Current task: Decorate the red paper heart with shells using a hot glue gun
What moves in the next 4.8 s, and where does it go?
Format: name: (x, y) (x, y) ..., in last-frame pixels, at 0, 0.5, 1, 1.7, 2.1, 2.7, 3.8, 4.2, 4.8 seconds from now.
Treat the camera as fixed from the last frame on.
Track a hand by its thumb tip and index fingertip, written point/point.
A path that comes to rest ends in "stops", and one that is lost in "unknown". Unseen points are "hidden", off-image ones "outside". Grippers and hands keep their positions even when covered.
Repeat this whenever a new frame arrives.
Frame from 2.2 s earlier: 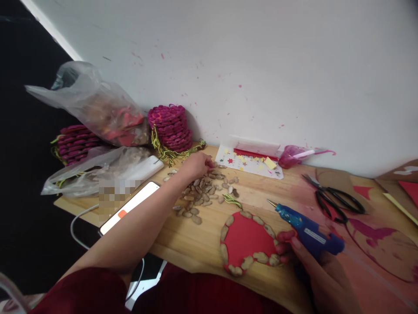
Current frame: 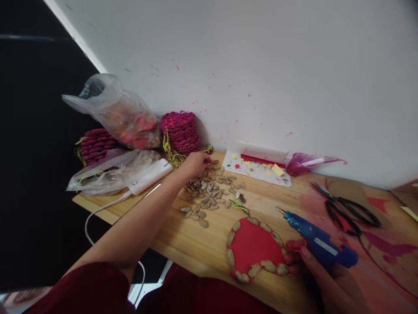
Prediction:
left hand: (207, 166)/(211, 164) (209, 166)/(214, 167) (214, 168)/(218, 166) (212, 164)/(213, 163) (211, 162)/(214, 162) (214, 163)/(216, 161) (214, 161)/(215, 160) (214, 157)/(213, 157) (191, 182)/(196, 181)

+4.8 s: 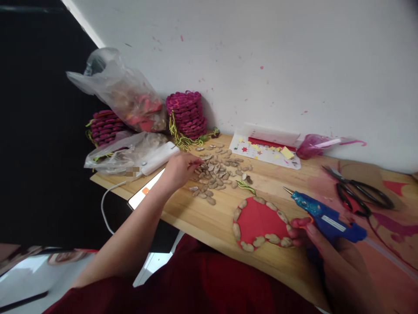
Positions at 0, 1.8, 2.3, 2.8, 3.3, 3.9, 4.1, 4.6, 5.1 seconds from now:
tan nut shell: (211, 201) (211, 201) (211, 201) (211, 201) (211, 201) (211, 201) (211, 201) (211, 201) (221, 208)
left hand: (198, 164)/(203, 163) (200, 166)/(206, 163) (195, 166)/(200, 164) (194, 188)/(199, 186) (207, 217)/(214, 210) (207, 215)/(211, 212) (211, 216)/(208, 213) (206, 211)/(209, 209) (217, 209)/(217, 210)

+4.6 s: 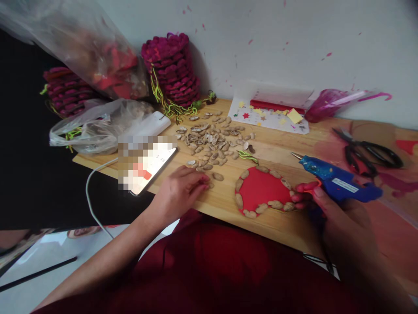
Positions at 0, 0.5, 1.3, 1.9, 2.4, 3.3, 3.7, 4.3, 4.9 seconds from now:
tan nut shell: (217, 176) (220, 180) hidden hidden hidden hidden hidden hidden (255, 169)
left hand: (207, 184)/(209, 182) (218, 181)/(218, 182) (249, 166)/(253, 168) (245, 156)/(246, 161) (248, 165)/(256, 164) (248, 153)/(241, 164) (245, 155)/(245, 162) (247, 155)/(252, 159) (252, 166)/(257, 167)

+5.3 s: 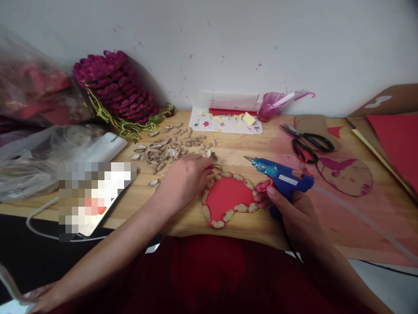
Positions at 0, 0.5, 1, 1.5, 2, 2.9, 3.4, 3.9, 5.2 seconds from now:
blue hot glue gun: (283, 177) (283, 177) (283, 177) (284, 177) (283, 177) (282, 175) (287, 177) (280, 209) (281, 210)
tan nut shell: hidden hidden hidden hidden hidden hidden (218, 177) (215, 185) (214, 186)
left hand: (210, 169)/(212, 172) (209, 167)/(213, 164) (207, 166)/(213, 159) (215, 173)/(218, 176) (217, 174)/(214, 178) (219, 175)/(214, 179) (219, 175)/(219, 173) (216, 191)/(212, 187) (214, 194)/(208, 193)
right hand: (266, 185)/(261, 190) (265, 186)/(261, 190) (265, 185)/(261, 190) (265, 185)/(260, 189) (264, 186)/(262, 189) (263, 186)/(260, 188) (269, 183)/(264, 189) (267, 227)/(258, 238) (265, 228)/(257, 244)

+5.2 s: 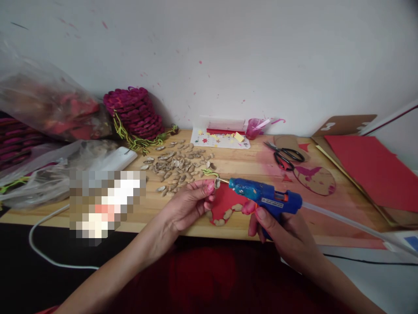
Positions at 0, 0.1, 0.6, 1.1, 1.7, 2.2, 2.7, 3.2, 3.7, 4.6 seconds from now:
blue hot glue gun: (265, 196) (265, 196) (264, 195) (263, 196) (258, 198) (260, 199) (256, 204) (257, 204) (260, 201) (261, 200)
left hand: (218, 188)/(212, 190) (218, 188)/(213, 190) (218, 189)/(212, 191) (218, 188)/(213, 188) (215, 185)/(213, 183) (215, 187)/(213, 188) (209, 181)/(213, 179) (210, 183)/(214, 184) (214, 187)/(211, 187) (213, 189)/(209, 186)
right hand: (256, 208)/(252, 226) (255, 208)/(250, 224) (254, 208)/(252, 228) (253, 206)/(252, 228) (251, 209)/(251, 226) (251, 211)/(250, 223) (251, 217)/(251, 218) (251, 218)/(252, 223) (252, 213)/(252, 227) (252, 211)/(253, 227)

